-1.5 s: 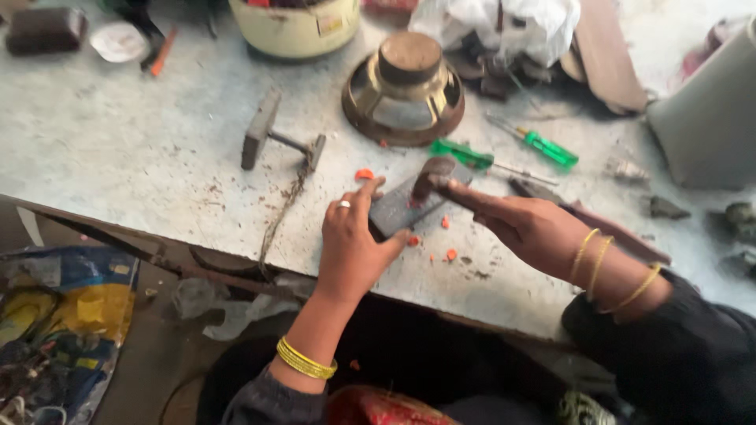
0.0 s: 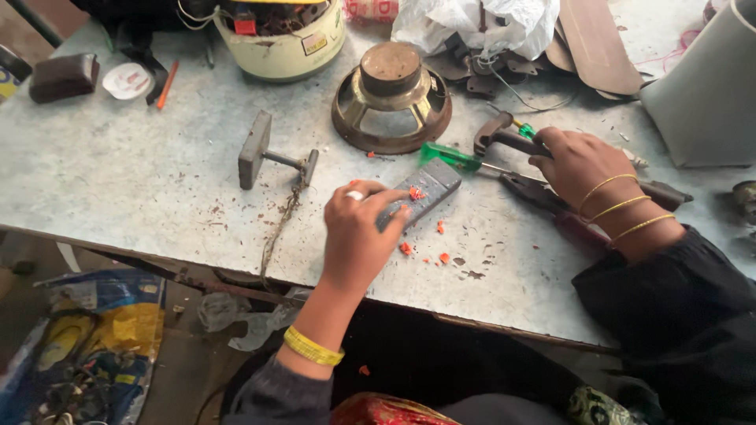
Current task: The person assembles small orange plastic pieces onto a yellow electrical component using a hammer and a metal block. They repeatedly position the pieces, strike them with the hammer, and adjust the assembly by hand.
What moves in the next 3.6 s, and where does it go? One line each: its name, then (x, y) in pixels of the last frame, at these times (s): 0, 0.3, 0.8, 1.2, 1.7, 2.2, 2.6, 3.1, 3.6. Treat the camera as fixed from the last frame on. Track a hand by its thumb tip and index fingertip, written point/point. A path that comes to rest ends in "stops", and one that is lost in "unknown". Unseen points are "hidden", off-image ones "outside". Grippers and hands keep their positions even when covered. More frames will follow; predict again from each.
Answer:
hammer with dark handle: (569, 163) (556, 171) stops
small metal part from orange plastic piece: hidden (417, 194) (443, 210) (443, 213) (438, 221) hidden hidden hidden hidden
left hand: (406, 214)/(402, 196) (421, 196)/(415, 191) (442, 217)/(437, 206) (440, 218)/(437, 207) (437, 221)/(431, 211) (385, 251)/(374, 231) (391, 272)/(383, 235) (388, 269)/(394, 260) (392, 267)/(386, 238)
right hand: (531, 160)/(541, 141) (483, 191)/(474, 175) (448, 219)/(448, 209) (456, 226)/(450, 206) (446, 236)/(443, 218) (425, 130)/(428, 125) (393, 64)/(396, 69) (289, 26)/(294, 26) (414, 236)/(381, 187)

